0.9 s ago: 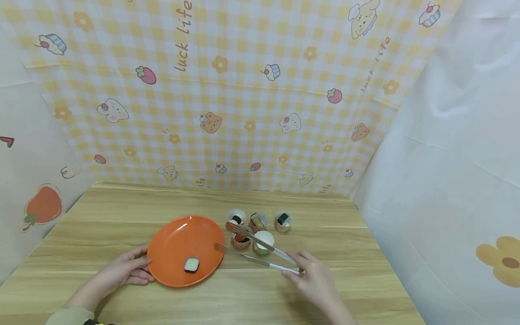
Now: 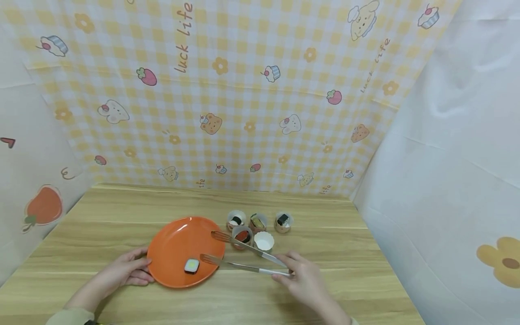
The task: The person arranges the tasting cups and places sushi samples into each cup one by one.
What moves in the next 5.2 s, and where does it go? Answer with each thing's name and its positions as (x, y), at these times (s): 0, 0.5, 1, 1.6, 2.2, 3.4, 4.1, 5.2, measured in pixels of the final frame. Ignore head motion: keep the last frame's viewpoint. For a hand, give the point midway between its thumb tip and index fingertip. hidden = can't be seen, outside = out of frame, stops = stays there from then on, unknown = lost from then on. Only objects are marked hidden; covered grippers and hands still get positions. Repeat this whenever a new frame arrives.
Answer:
metal tongs with white grips: (249, 257) (244, 259) (240, 263) (236, 265) (234, 266) stops
right hand: (270, 268) (265, 267) (261, 271) (257, 271) (254, 271) (251, 272) stops

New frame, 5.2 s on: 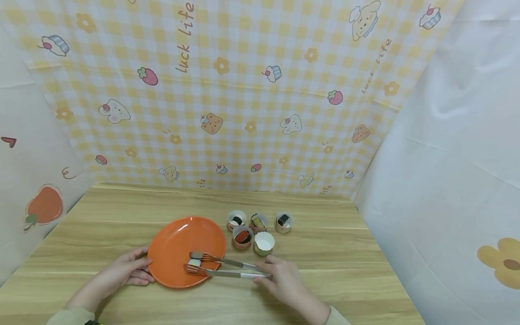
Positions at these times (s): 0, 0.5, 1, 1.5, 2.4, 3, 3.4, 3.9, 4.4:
metal tongs with white grips: (231, 268) (232, 268) (233, 267) (237, 263) (249, 256) (260, 253) (272, 251) (282, 250) (292, 250)
square sushi roll with pale green center: (194, 264) (194, 263) (197, 260) (200, 257) (213, 245) (223, 241) (235, 236) (247, 233) (257, 231)
right hand: (251, 275) (252, 275) (254, 274) (258, 272) (270, 267) (280, 266) (291, 264) (301, 264) (310, 266)

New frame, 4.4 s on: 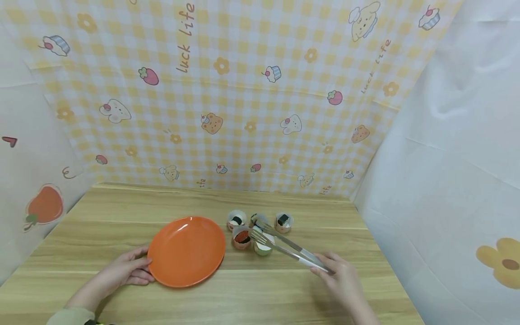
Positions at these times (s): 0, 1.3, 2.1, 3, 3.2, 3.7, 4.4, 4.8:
metal tongs with white grips: (292, 250) (298, 254) (299, 254) (301, 252) (302, 250) (309, 244) (323, 237) (329, 235)
square sushi roll with pale green center: (257, 231) (264, 237) (259, 244) stops
right hand: (310, 265) (318, 271) (318, 271) (318, 273) (319, 272) (324, 266) (336, 262) (340, 258)

